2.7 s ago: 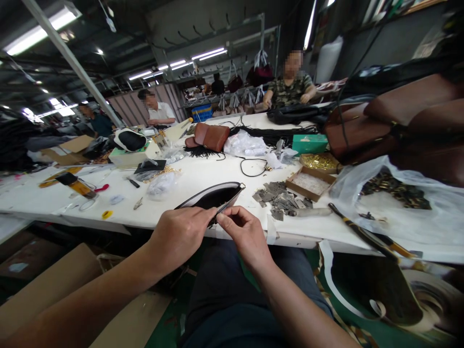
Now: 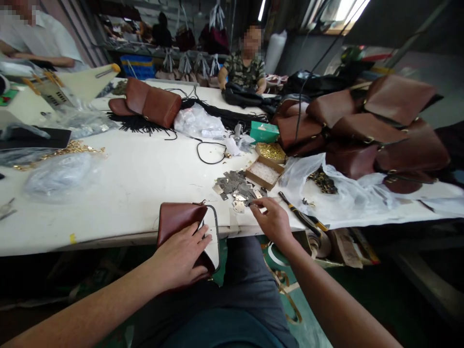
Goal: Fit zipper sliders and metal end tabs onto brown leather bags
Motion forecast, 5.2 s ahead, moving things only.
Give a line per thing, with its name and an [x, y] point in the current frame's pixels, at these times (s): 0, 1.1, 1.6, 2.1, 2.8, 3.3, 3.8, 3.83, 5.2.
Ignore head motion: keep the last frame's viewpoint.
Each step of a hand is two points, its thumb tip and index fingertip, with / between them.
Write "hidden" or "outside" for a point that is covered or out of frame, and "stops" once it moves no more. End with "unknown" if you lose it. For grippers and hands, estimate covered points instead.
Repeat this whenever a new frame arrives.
small metal backing plate: [250, 203] [209, 228] [206, 230] [208, 234] [213, 233] [213, 235] [212, 233] [212, 234] [207, 234]
grey-handled hand tool: [267, 201] [267, 201] [267, 201] [267, 201] [267, 201] [267, 201] [267, 201] [267, 201] [213, 214]
left hand: [206, 268]/[212, 237] [206, 264]/[208, 236] [204, 261]/[206, 237] [200, 259]/[209, 238] [200, 258]/[214, 241] [200, 258]/[214, 242] [200, 260]/[212, 240] [200, 260]/[212, 239] [205, 258]/[210, 238]
right hand: [253, 206]/[250, 203] [209, 224]/[208, 224] [209, 228]/[207, 228] [219, 232]/[216, 227] [285, 233]/[284, 233] [292, 222]/[290, 221] [273, 213]/[272, 206] [271, 211]/[269, 204] [203, 196]/[210, 210]

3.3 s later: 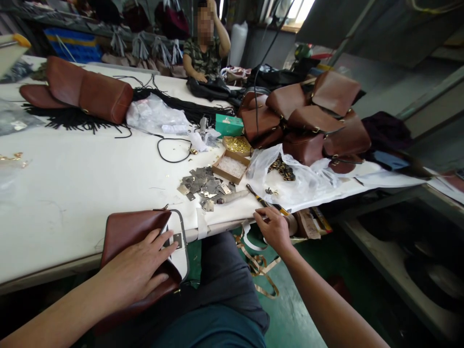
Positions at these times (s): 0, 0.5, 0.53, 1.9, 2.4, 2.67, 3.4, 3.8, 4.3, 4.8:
brown leather bag with white lining: [144, 254] [142, 249] [143, 248] [140, 242] [141, 244] [139, 246] [136, 261] [181, 270] [189, 261] [196, 256]
small metal backing plate: [177, 241] [174, 240] [175, 241] [169, 242] [168, 242] [167, 245] [163, 247] [161, 248] [159, 254] [165, 243]
grey-handled hand tool: [234, 196] [234, 196] [234, 196] [169, 220] [179, 220] [174, 225] [181, 224] [184, 223] [169, 218] [169, 215]
left hand: [161, 271]/[178, 248] [161, 273]/[175, 246] [161, 273]/[175, 246] [167, 269]/[173, 245] [159, 268]/[168, 248] [161, 269]/[170, 245] [170, 282]/[163, 253] [152, 281]/[157, 271] [157, 260]/[165, 265] [179, 257]/[174, 253]
right hand: [256, 213]/[254, 212] [238, 207]/[237, 200] [236, 206]/[234, 199] [151, 203]/[164, 216] [152, 213]/[163, 226] [152, 221]/[164, 233] unknown

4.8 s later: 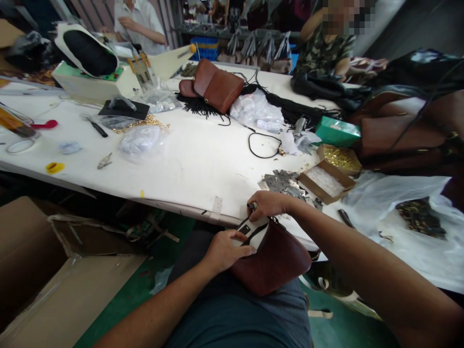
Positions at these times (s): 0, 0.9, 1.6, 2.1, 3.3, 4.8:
brown leather bag with white lining: [272, 257] [269, 257] [274, 259] [269, 262] [261, 256] [248, 249]
small metal backing plate: [245, 229] [248, 229] [250, 231] [252, 232] [266, 236] hidden
grey-handled hand tool: [253, 206] [275, 217] [259, 228] [295, 223] [321, 205] [321, 205]
white tape strip: hidden [324, 257] [324, 257] [324, 257] [334, 300] [327, 285]
left hand: [255, 248]/[247, 241] [261, 247]/[248, 240] [259, 248]/[245, 242] [261, 250]/[247, 242] [255, 258]/[254, 241] [262, 229]/[265, 228]
right hand: [252, 218]/[251, 216] [278, 198]/[274, 210] [259, 217]/[259, 231] [297, 205]/[295, 222] [344, 263]/[329, 261] [266, 231]/[267, 235]

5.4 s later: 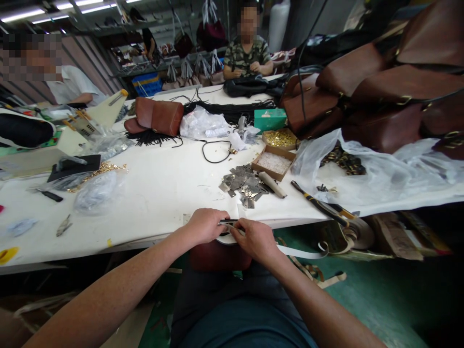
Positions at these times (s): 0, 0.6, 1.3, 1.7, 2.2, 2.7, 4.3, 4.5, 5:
white tape strip: [296, 252] [300, 253] [303, 251] [308, 260] [347, 281] [315, 268] hidden hidden hidden
left hand: [226, 226]/[228, 223] [228, 230]/[228, 226] [234, 229]/[229, 229] [233, 232]/[232, 232] [236, 234]/[229, 235] [225, 238]/[219, 242] [195, 206]/[200, 206] [181, 197]/[187, 197] [159, 157]/[165, 161]
right hand: [232, 228]/[236, 231] [235, 227]/[243, 233] [237, 227]/[242, 232] [242, 237]/[243, 242] [282, 244]/[276, 249] [302, 227]/[305, 241] [254, 126]/[256, 129] [195, 162]/[199, 162] [162, 122]/[170, 127]

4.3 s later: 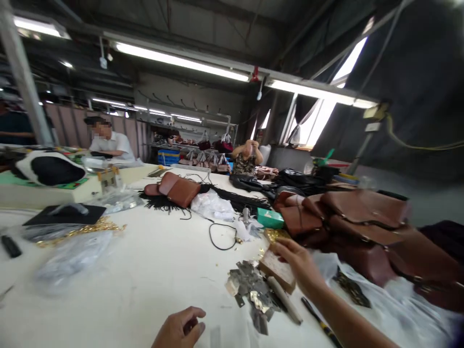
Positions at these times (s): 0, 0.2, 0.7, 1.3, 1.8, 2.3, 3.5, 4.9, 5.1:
brown leather bag: [184, 192] [184, 192] [184, 192] [182, 200] [172, 252] stops
brown leather bag: [168, 183] [168, 183] [168, 183] [168, 183] [168, 183] [172, 181] hidden [162, 222] [162, 222]
brown leather bag: [152, 189] [152, 189] [152, 189] [152, 189] [152, 189] [152, 189] [152, 189] [175, 267] [185, 311]
left hand: [201, 318]/[202, 315] [186, 297]/[189, 296] [169, 231]/[172, 236] [152, 222]/[152, 223] [140, 222]/[143, 225] [147, 225]/[151, 229] [147, 225]/[151, 229] [166, 306]/[178, 274] outside/[202, 343]
right hand: [277, 241]/[274, 240] [213, 253]/[213, 252] [183, 198]/[186, 202] [184, 201]/[185, 205] [157, 202]/[156, 198] [160, 190]/[160, 190] unknown

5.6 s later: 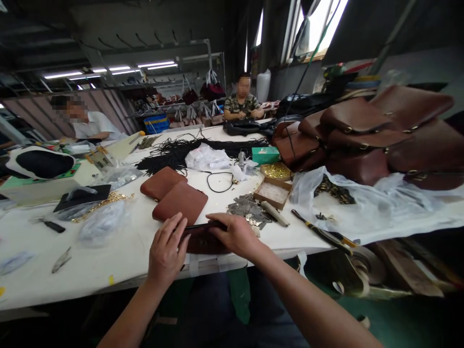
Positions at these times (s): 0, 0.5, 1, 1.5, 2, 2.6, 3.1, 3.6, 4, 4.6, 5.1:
brown leather bag: [205, 239] [210, 228] [210, 225] [204, 224] stops
gold metal clasp: hidden hidden [234, 179] [233, 181] [221, 244] [218, 244] [223, 241] [226, 246] [228, 242] [212, 248] [206, 237]
left hand: [187, 234]/[189, 218] [192, 228]/[194, 211] [189, 223]/[192, 214] [201, 230]/[204, 218] [215, 242]/[215, 230] [208, 235]/[208, 225] [214, 231]/[212, 226] [219, 238]/[218, 226] [218, 243]/[219, 229] [212, 256]/[208, 255] [185, 225]/[190, 215]
right hand: [213, 229]/[204, 216] [265, 217]/[263, 215] [235, 183]/[233, 181] [231, 185]/[231, 180] [215, 253]/[220, 243] [216, 258]/[217, 240] [235, 234]/[223, 240] [226, 250]/[228, 254] [229, 246]/[231, 251] [214, 252]/[216, 256] [206, 239]/[207, 244]

